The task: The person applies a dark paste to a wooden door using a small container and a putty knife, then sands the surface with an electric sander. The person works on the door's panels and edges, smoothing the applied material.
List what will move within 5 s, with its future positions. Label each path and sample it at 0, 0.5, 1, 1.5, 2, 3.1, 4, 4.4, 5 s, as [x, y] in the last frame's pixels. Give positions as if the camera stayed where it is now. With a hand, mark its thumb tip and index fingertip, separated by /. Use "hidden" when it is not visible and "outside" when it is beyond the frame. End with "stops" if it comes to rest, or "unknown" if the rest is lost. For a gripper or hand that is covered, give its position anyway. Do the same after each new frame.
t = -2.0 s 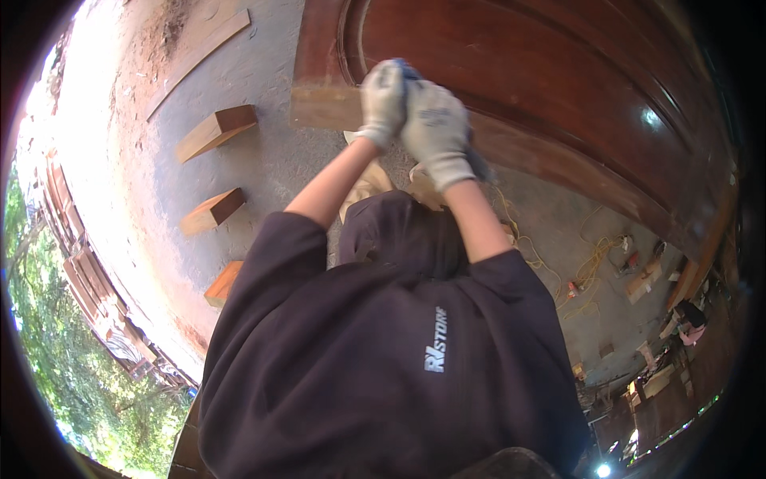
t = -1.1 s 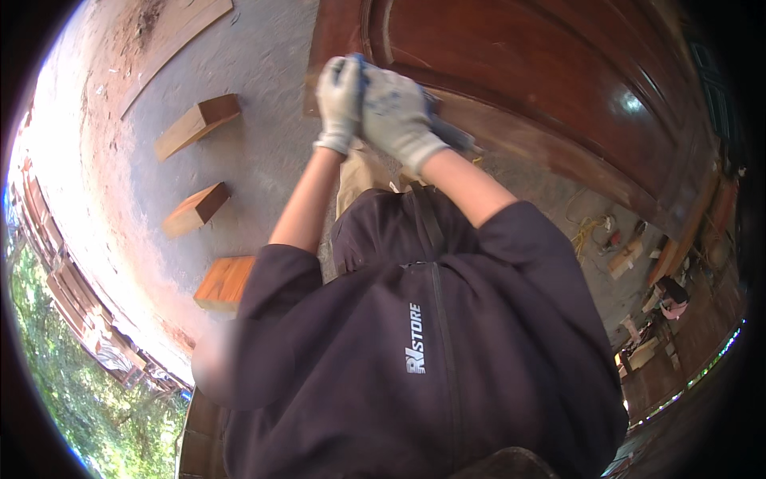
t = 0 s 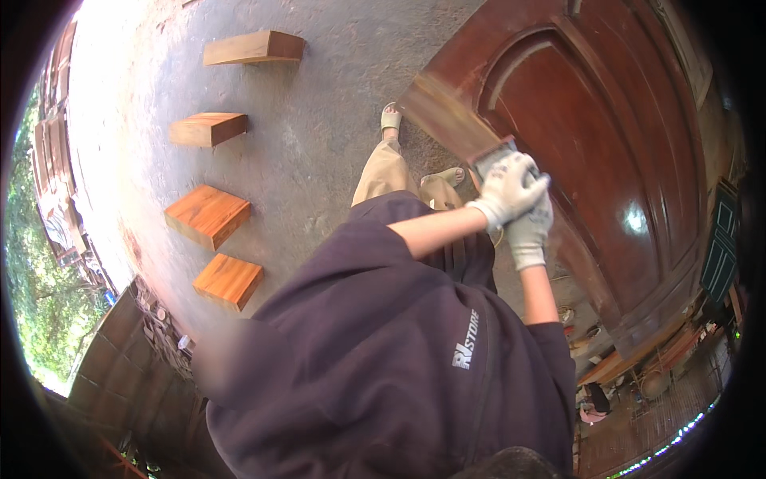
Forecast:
grey electric sander: [505, 177] [438, 48] [437, 129] [453, 67] [425, 56] [463, 99] [459, 93] [490, 53] [445, 117]
left hand: [543, 181]/[531, 173] outside/[437, 10] [469, 115]/[461, 111] [495, 36]/[488, 42] [458, 20]/[453, 29] [503, 90]/[498, 89] [483, 82]/[481, 84] [506, 12]/[503, 19] [452, 107]/[455, 108]
right hand: [506, 190]/[518, 173] [426, 34]/[440, 23] [441, 140]/[461, 116] [458, 67]/[484, 52] [431, 62]/[453, 39] [468, 112]/[492, 99] [453, 111]/[480, 89] [485, 46]/[499, 31] [435, 139]/[457, 117]

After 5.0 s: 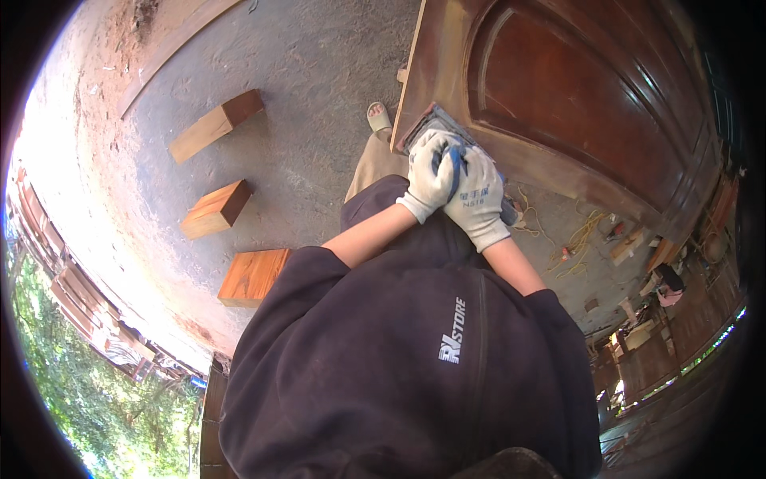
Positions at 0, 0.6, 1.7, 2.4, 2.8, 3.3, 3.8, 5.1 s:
grey electric sander: [450, 153] [459, 58] [468, 121] [525, 174] [519, 159] [458, 84] [454, 149] [459, 33]
left hand: [454, 148]/[457, 145] outside/[466, 9] [494, 103]/[490, 97] [435, 105]/[426, 68] [440, 155]/[448, 118] [455, 32]/[449, 30] [480, 141]/[480, 130] outside
right hand: [447, 172]/[460, 145] [458, 42]/[469, 22] [475, 132]/[489, 101] [524, 188]/[552, 170] [514, 172]/[539, 149] [423, 73]/[440, 46] [452, 166]/[467, 134] [440, 24]/outside

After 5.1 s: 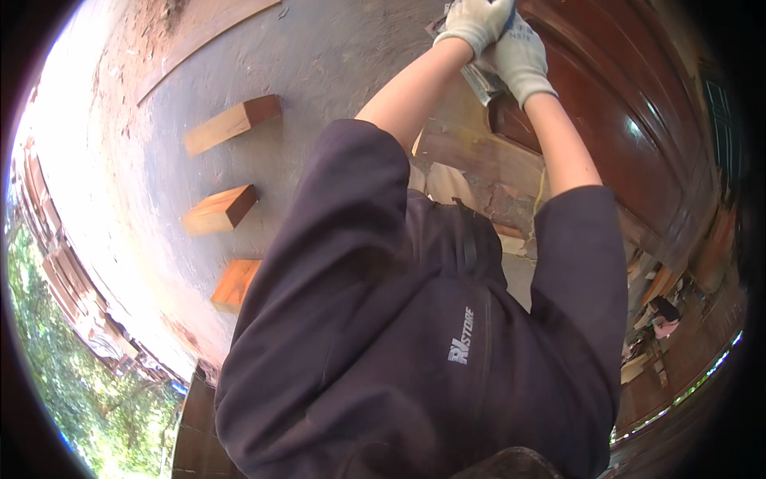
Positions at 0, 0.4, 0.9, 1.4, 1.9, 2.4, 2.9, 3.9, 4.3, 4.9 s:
grey electric sander: [491, 48] [462, 150] [515, 172] [596, 208] [565, 190] [495, 166] [598, 222] [605, 214] [617, 219] [632, 241]
left hand: [510, 1]/[501, 7] [440, 109]/[444, 107] [487, 129]/[488, 126] [617, 207]/[612, 199] [590, 195]/[588, 184] [454, 141]/[453, 129] [592, 209]/[593, 201] [598, 192]/[599, 188] [614, 199]/[614, 195] [652, 256]/[647, 240]
right hand: [476, 38]/[494, 14] [426, 142]/[438, 114] [482, 159]/[486, 137] [591, 212]/[595, 202] [565, 192]/[569, 181] [459, 163]/[460, 150] [586, 215]/[587, 206] [600, 208]/[599, 203] [614, 210]/[614, 206] [630, 239]/[637, 230]

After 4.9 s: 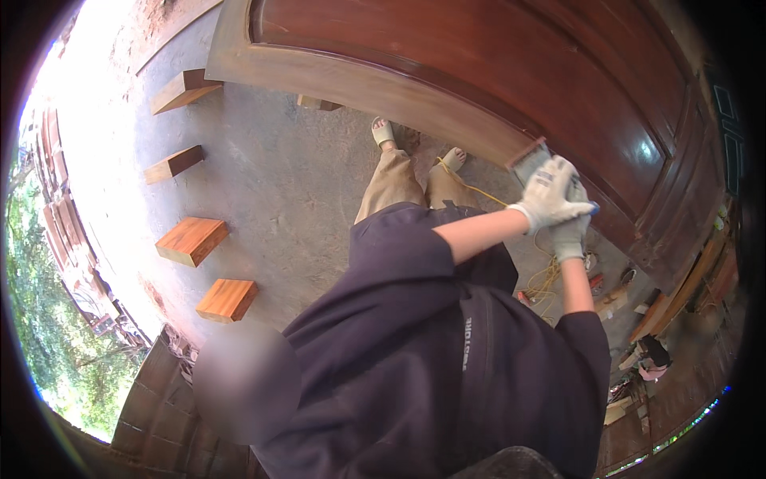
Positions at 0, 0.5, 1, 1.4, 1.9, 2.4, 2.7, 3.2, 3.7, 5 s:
grey electric sander: [545, 182] [373, 87] [473, 126] [572, 192] [486, 152] [506, 164] [574, 206] [561, 163] [516, 133] [502, 145]
left hand: [588, 203]/[572, 175] [320, 59]/[323, 53] [437, 85]/[432, 78] [611, 235]/[616, 210] [487, 170]/[491, 141] [511, 189]/[519, 156] [599, 255]/[607, 231] [590, 176]/[590, 159] [517, 123]/[515, 108] [502, 136]/[501, 119]
right hand: [548, 186]/[557, 166] [327, 80]/[331, 67] [434, 108]/[435, 98] [576, 189]/[578, 183] [439, 151]/[437, 146] [462, 154]/[458, 144] [575, 213]/[577, 201] [542, 154]/[545, 142] [461, 120]/[461, 112] [448, 132]/[447, 126]

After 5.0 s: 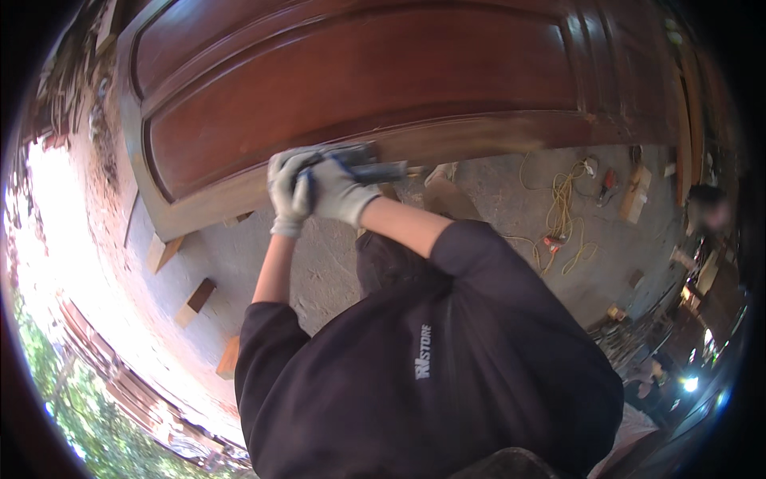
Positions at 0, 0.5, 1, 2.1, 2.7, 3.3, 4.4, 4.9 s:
grey electric sander: [345, 168] [465, 141] [581, 124] [566, 130] [542, 135] [579, 135] [461, 156] [583, 140]
left hand: [316, 174]/[317, 156] [456, 136]/[446, 122] [614, 129]/[608, 117] [591, 131]/[585, 119] [540, 125]/[534, 114] [598, 133]/[593, 124] [436, 160]/[423, 153] [611, 144]/[606, 132]
right hand: [303, 190]/[302, 186] [414, 150]/[412, 149] [580, 132]/[582, 117] [556, 140]/[559, 126] [509, 144]/[507, 136] [565, 144]/[567, 132] [414, 179]/[413, 177] [581, 154]/[582, 139]

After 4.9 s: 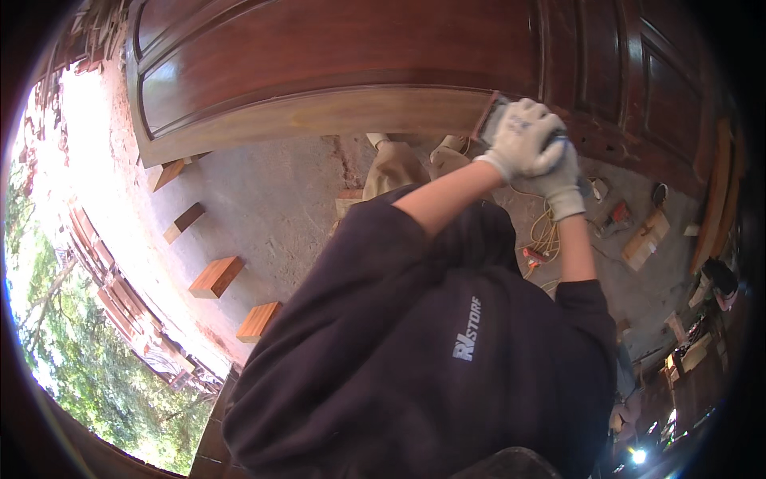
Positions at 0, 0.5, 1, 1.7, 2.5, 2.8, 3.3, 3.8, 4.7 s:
grey electric sander: [517, 134] [431, 130] [400, 115] [604, 136] [519, 126] [594, 135] [532, 131] [576, 134] [569, 144]
left hand: [556, 147]/[554, 130] [409, 132]/[412, 117] [355, 106]/[358, 97] [643, 147]/[637, 134] [499, 109]/[496, 97] [633, 147]/[628, 135] [526, 109]/[522, 101] [614, 133]/[607, 124] [586, 112]/[581, 110]
right hand: [517, 153]/[523, 135] [385, 145]/[385, 132] [343, 125]/[344, 120] [603, 152]/[608, 133] [467, 127]/[465, 118] [595, 150]/[600, 134] [489, 128]/[488, 124] [575, 142]/[578, 128] [572, 157]/[582, 123]

